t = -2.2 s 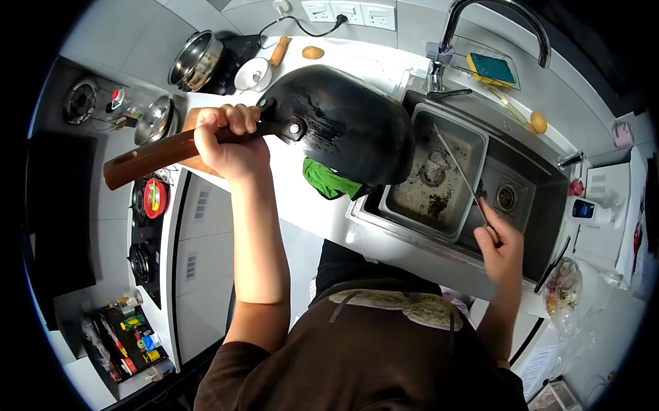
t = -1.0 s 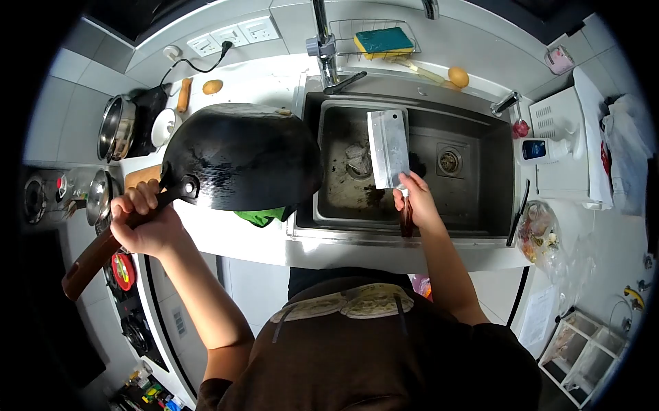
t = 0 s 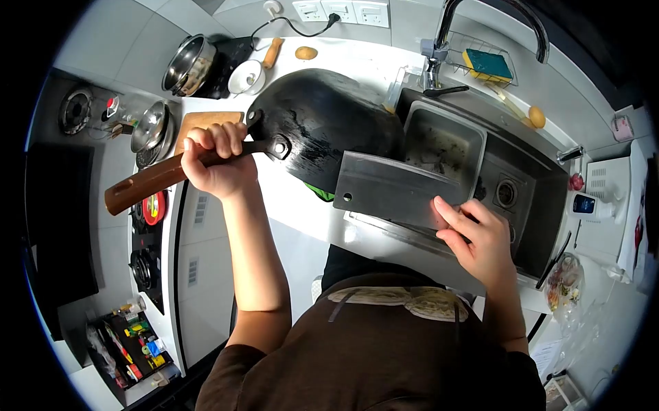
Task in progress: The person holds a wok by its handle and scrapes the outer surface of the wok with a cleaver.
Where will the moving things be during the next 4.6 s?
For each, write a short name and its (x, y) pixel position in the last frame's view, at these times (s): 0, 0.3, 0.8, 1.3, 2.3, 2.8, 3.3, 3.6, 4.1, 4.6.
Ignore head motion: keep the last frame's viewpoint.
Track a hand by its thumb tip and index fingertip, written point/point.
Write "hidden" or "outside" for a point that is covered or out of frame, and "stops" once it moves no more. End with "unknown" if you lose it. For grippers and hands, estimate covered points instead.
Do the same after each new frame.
left hand: (186, 142)/(209, 148) (187, 145)/(210, 150) (185, 147)/(207, 153) (188, 144)/(208, 150) (186, 132)/(206, 138) (185, 129)/(205, 134) (188, 129)/(207, 135) (189, 131)/(208, 137) (190, 138)/(206, 144) (192, 141)/(209, 145)
right hand: (441, 235)/(441, 202) (451, 242)/(448, 209) (453, 244)/(449, 208) (453, 246)/(449, 206) (457, 241)/(454, 201) (457, 236)/(452, 194) (456, 237)/(452, 195) (454, 236)/(450, 193) (449, 233)/(445, 192) (446, 235)/(443, 193)

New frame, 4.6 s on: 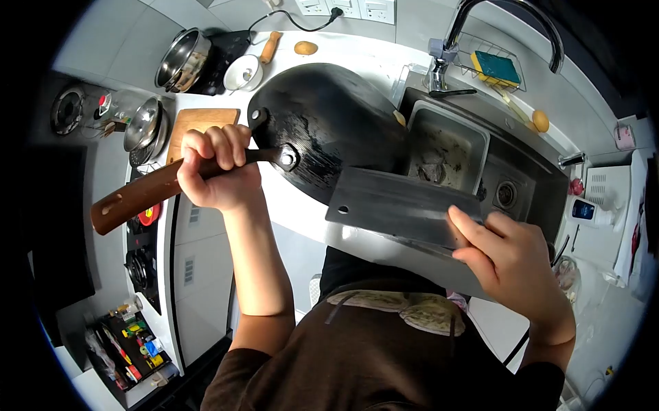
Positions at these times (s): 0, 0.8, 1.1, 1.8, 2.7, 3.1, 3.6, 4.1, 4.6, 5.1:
black wok with wooden handle: (327, 128) (328, 134) (330, 136) (318, 131) (314, 130) (312, 131) (313, 133) (323, 132) (315, 132) (313, 132)
steel cleaver: (404, 208) (440, 180) (435, 86) (375, 79) (367, 77) (356, 77) (330, 65) (392, 74) (374, 80) (366, 78)
right hand: (459, 253)/(459, 212) (494, 241)/(502, 192) (448, 176)/(447, 150) (376, 152)/(374, 143) (366, 154)/(368, 132) (366, 157)/(371, 145) (358, 144)/(362, 133) (375, 150)/(377, 137) (365, 152)/(369, 136) (356, 148)/(361, 139)

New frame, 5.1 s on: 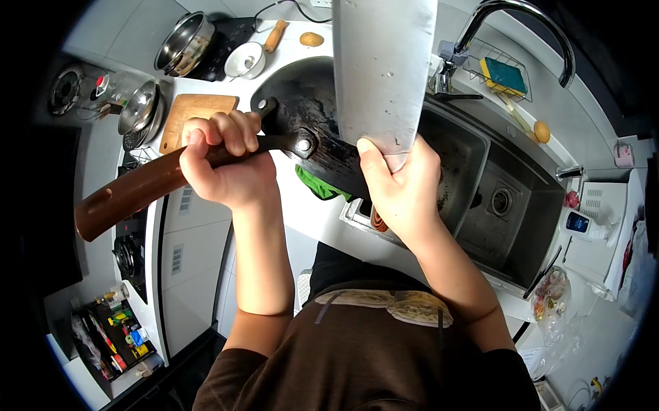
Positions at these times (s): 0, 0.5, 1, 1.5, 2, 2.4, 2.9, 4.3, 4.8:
steel cleaver: (382, 72) (419, 84) (402, 83) (407, 86) (400, 77) (405, 82) (407, 86) (395, 76) (454, 112)
left hand: (194, 138)/(215, 147) (184, 132)/(207, 142) (182, 139)/(202, 146) (182, 136)/(202, 145) (184, 136)/(206, 145) (183, 136)/(205, 146) (182, 139)/(204, 146) (194, 137)/(213, 145) (186, 155)/(205, 162)
right hand: (366, 144)/(371, 135) (393, 159)/(395, 152) (379, 152)/(381, 145) (382, 156)/(384, 148) (378, 150)/(379, 143) (382, 156)/(382, 146) (380, 162)/(385, 152) (382, 157)/(389, 149) (434, 184)/(432, 178)

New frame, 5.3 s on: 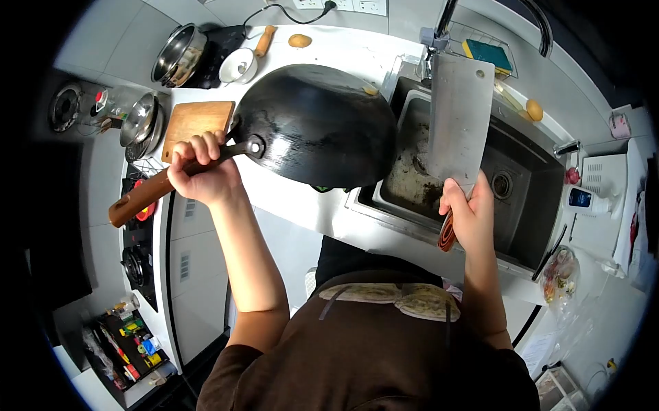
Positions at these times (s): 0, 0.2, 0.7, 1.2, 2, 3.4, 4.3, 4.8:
black wok with wooden handle: (315, 126) (313, 130) (301, 136) (299, 135) (302, 129) (304, 103) (335, 68) (326, 77)
steel cleaver: (459, 121) (447, 129) (418, 132) (407, 128) (372, 188) (402, 163) (401, 155) (388, 166)
left hand: (173, 155)/(190, 161) (172, 168)/(187, 172) (176, 179)/(188, 182) (174, 177)/(185, 178) (170, 170)/(183, 172) (166, 80)/(173, 90) outside outside
right hand: (450, 181)/(447, 170) (444, 184)/(441, 172) (426, 182)/(424, 168) (423, 183)/(419, 167) (417, 228)/(413, 193) (447, 198)/(439, 163) (433, 202)/(439, 167) (423, 213)/(428, 179)

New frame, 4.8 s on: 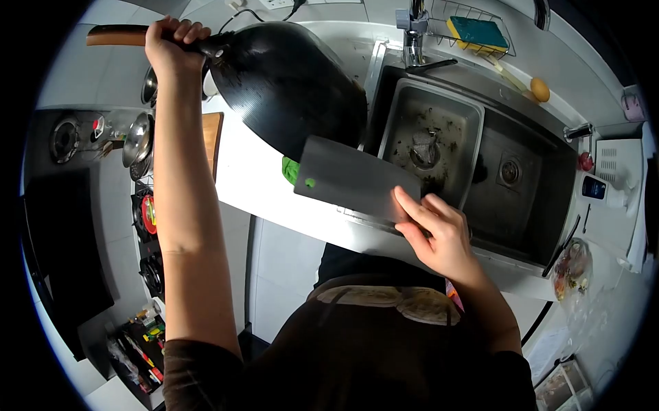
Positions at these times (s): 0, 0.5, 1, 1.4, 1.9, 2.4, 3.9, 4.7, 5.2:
left hand: (170, 18)/(170, 33) (160, 34)/(163, 46) (163, 31)/(165, 41) (163, 33)/(163, 43) (159, 39)/(161, 49) (159, 40)/(160, 51) (156, 44)/(159, 53) stops

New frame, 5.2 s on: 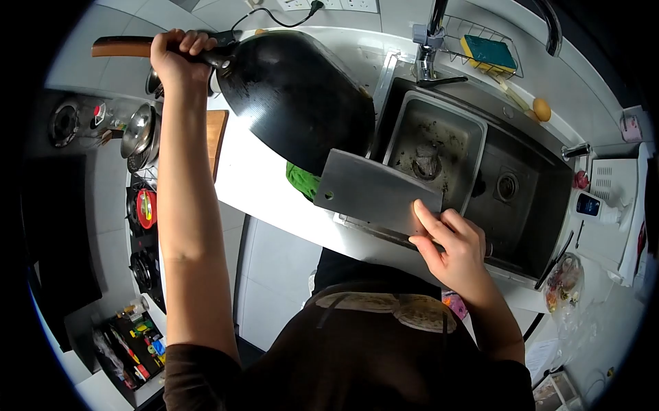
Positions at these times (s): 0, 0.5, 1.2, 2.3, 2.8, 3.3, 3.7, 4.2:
black wok with wooden handle: (298, 97) (298, 93) (298, 93) (298, 93) (296, 95) (294, 106) (286, 124) (300, 115)
steel cleaver: (378, 192) (375, 191) (376, 189) (370, 185) (369, 186) (424, 195) (322, 60) (321, 69)
left hand: (175, 31)/(176, 42) (175, 29)/(177, 40) (177, 29)/(179, 39) (173, 36)/(175, 46) (169, 44)/(170, 54) (144, 116)/(153, 130) (158, 169)/(168, 176) (156, 152)/(165, 160)
right hand: (413, 238)/(419, 203) (413, 237)/(418, 200) (415, 237)/(420, 198) (412, 236)/(417, 200) (409, 236)/(414, 199) (432, 224)/(442, 195) (344, 151)/(352, 147) (355, 150)/(359, 142)

